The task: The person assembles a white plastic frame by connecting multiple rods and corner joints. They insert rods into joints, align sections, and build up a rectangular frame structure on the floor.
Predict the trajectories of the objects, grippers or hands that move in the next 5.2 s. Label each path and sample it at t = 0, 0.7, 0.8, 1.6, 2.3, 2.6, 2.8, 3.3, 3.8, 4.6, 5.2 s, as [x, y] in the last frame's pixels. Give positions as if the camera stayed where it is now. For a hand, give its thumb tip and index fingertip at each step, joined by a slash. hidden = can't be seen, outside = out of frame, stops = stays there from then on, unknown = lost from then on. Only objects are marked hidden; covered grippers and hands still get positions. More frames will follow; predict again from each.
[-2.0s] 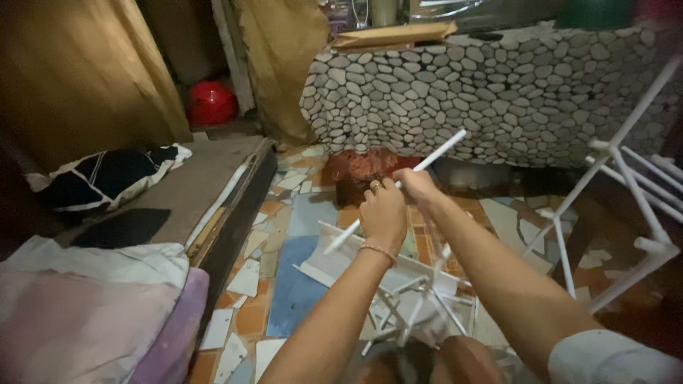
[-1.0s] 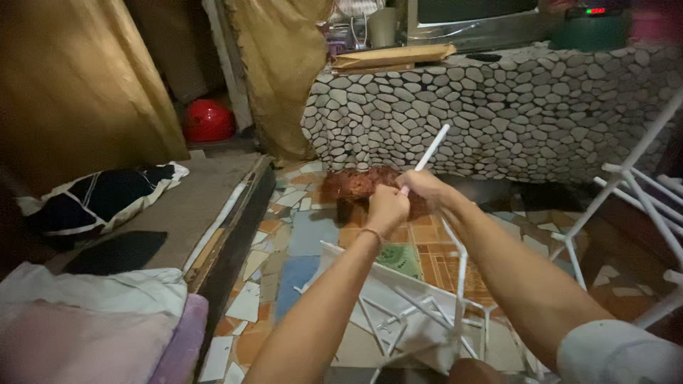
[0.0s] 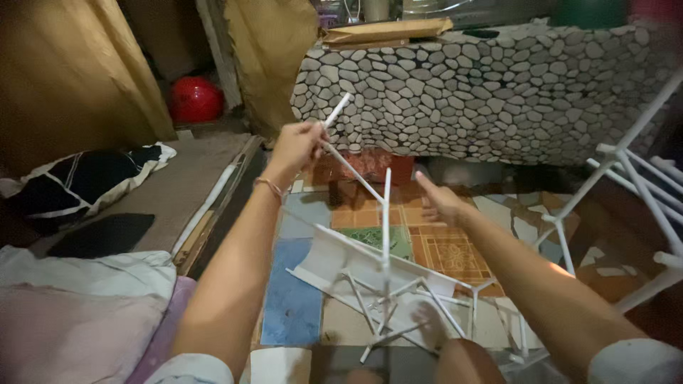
white plastic rod assembly with corner joints: [354, 174] [358, 174] [357, 171] [365, 177] [364, 146] [362, 157] [363, 158] [371, 154] [387, 146] [401, 156] [401, 160]
left hand: [318, 127]/[324, 143] [317, 165]/[293, 161] [350, 176]/[304, 158] [387, 184]/[388, 186] [416, 182]/[412, 188] [432, 184]/[421, 190] [432, 186]/[418, 188] [425, 186]/[424, 186] [410, 189]/[406, 190] [427, 197]/[414, 193] [398, 196]/[390, 186]
right hand: [419, 174]/[433, 199] [417, 197]/[404, 212] [416, 184]/[400, 200] [396, 154]/[392, 190] [397, 154]/[399, 161] [400, 170]/[405, 176] [402, 172]/[407, 178] [403, 176]/[407, 180] [410, 169]/[406, 171] [403, 169]/[406, 174] [410, 153]/[403, 171]

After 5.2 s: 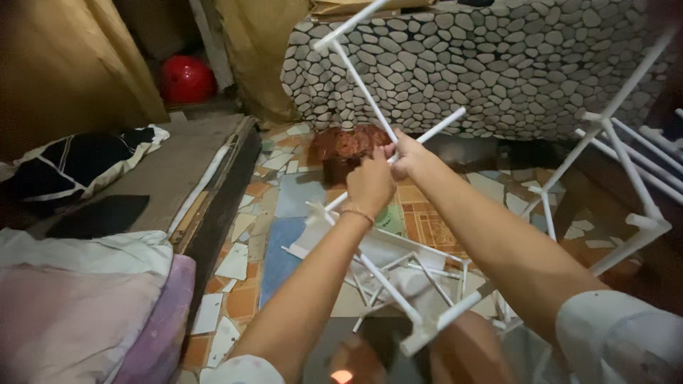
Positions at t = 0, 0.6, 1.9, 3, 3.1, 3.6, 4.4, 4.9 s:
white plastic rod assembly with corner joints: [388, 134] [395, 147] [371, 187] [357, 204] [359, 204] [363, 201] [388, 222] [396, 223]
left hand: [385, 169]/[377, 160] [380, 168]/[395, 175] [397, 182]/[393, 181] [397, 196]/[393, 199] [398, 197]/[393, 201] [396, 204]/[389, 206] [343, 237]/[327, 232] [378, 305]/[357, 283]
right hand: [398, 127]/[392, 146] [385, 126]/[394, 144] [397, 148]/[396, 149] [398, 178]/[382, 194] [399, 175]/[380, 192] [392, 191]/[393, 207] [417, 211]/[418, 220] [424, 210]/[424, 221]

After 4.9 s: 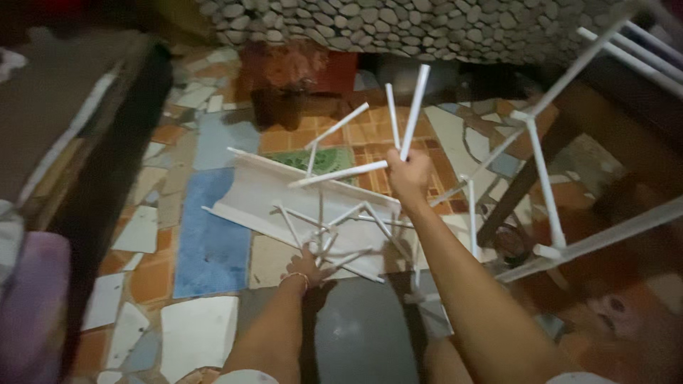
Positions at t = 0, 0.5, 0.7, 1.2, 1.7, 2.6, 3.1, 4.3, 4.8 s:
white plastic rod assembly with corner joints: [354, 171] [347, 174] [335, 176] [300, 195] [295, 200] [291, 196] [279, 215] [139, 326] [139, 326]
white plastic zigzag rod piece: [320, 245] [315, 244] [275, 227] [167, 258] [187, 284] stops
left hand: [334, 275]/[308, 249] [325, 273]/[316, 266] [298, 267]/[294, 254] [194, 281]/[193, 276] [200, 179]/[187, 173] [323, 229]/[305, 191] [287, 220]/[275, 217] [324, 259]/[319, 247] [326, 252]/[313, 235]
right hand: [391, 152]/[392, 166] [381, 155]/[380, 169] [368, 155]/[366, 167] [331, 165]/[335, 181] [327, 172]/[331, 186] [340, 160]/[334, 181] [313, 168]/[305, 186] [369, 169]/[366, 175] [365, 166]/[362, 172]

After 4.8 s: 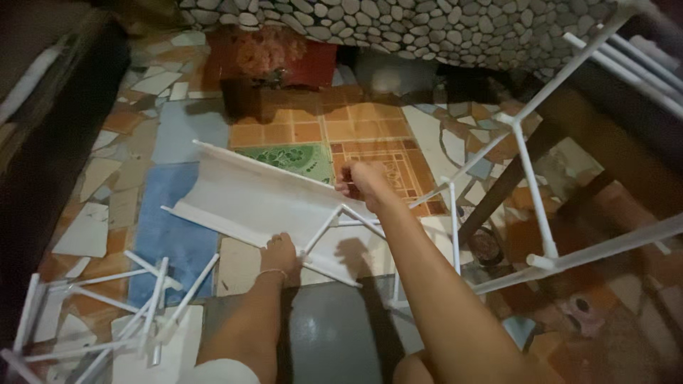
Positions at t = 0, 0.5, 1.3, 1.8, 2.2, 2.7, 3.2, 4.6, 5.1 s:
white plastic bent rod piece: [341, 210] [335, 211] [51, 334] [51, 334] [51, 334] [51, 334] [51, 334] hidden hidden
short white plastic rod: [361, 223] [361, 223] [361, 223] [361, 223] [348, 233] [326, 249] [120, 287] [68, 369] [68, 369]
white plastic rack frame with fabric shelf: [457, 224] [457, 224] [457, 224] [457, 224] [457, 224] [457, 224] [457, 224] [404, 164] [332, 148]
left hand: [301, 256]/[287, 238] [309, 262]/[305, 254] [209, 266]/[204, 254] [338, 235]/[338, 222] [324, 234]/[323, 228] [301, 258]/[299, 244] [133, 304]/[129, 305] [380, 204]/[384, 180] [273, 142]/[270, 139]
right hand: [344, 166]/[341, 173] [344, 167]/[342, 175] [342, 171]/[340, 176] [361, 164]/[360, 172] [360, 164]/[358, 172] [345, 171]/[341, 178] [316, 183]/[314, 190] [301, 85]/[301, 104] [298, 89]/[294, 105]

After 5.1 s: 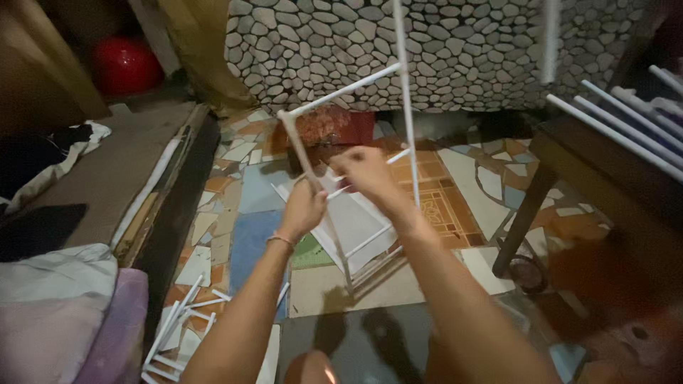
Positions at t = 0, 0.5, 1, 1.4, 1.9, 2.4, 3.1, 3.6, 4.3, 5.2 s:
white plastic rack frame with fabric shelf: [368, 192] [337, 198] [350, 200] [330, 200] [342, 203] [319, 221] [323, 217] [326, 218] [334, 230] [342, 225]
left hand: [324, 192]/[322, 190] [286, 209]/[284, 208] [332, 140]/[304, 129] [473, 131]/[455, 104] [262, 116]/[309, 147] [129, 63]/[186, 105] [201, 77]/[214, 94] [218, 79]/[192, 85] [386, 100]/[384, 77] [397, 93]/[397, 91]
right hand: [338, 159]/[337, 168] [385, 93]/[395, 92] [389, 90]/[381, 105] [396, 98]/[390, 113] [391, 93]/[385, 113] [372, 120]/[369, 136] [379, 119]/[373, 135] [374, 127]/[369, 131] [362, 139]/[364, 150] [371, 117]/[367, 119]

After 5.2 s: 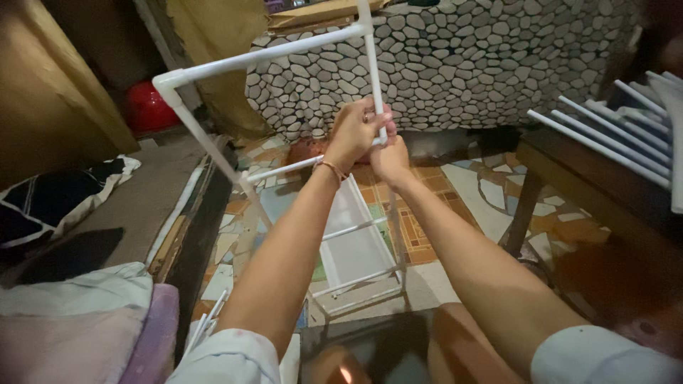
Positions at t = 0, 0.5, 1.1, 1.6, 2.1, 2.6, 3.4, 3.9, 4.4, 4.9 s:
white plastic rack frame with fabric shelf: [350, 228] [334, 235] [352, 230] [350, 229] [350, 229] [353, 227] [357, 229] [356, 220] [352, 224] [349, 223]
white plastic U-shaped rod section: [267, 52] [428, 8] [439, 9] [423, 10] [418, 15] [283, 40] [328, 24] [374, 52] [422, 56] [492, 148]
left hand: [389, 116]/[389, 114] [388, 109]/[377, 113] [388, 119]/[393, 113] [389, 112]/[379, 105] [384, 112]/[398, 109] [395, 105]/[385, 105] [396, 105]/[397, 106] [389, 103]/[391, 105] [398, 117]/[400, 102] [394, 132]/[386, 135]
right hand: [371, 137]/[367, 138] [368, 140]/[370, 147] [372, 132]/[367, 136] [371, 139]/[370, 144] [372, 138]/[367, 142] [378, 135]/[373, 145] [378, 136]/[379, 151] [409, 107]/[395, 110] [413, 80]/[405, 83] [448, 213]/[449, 215]

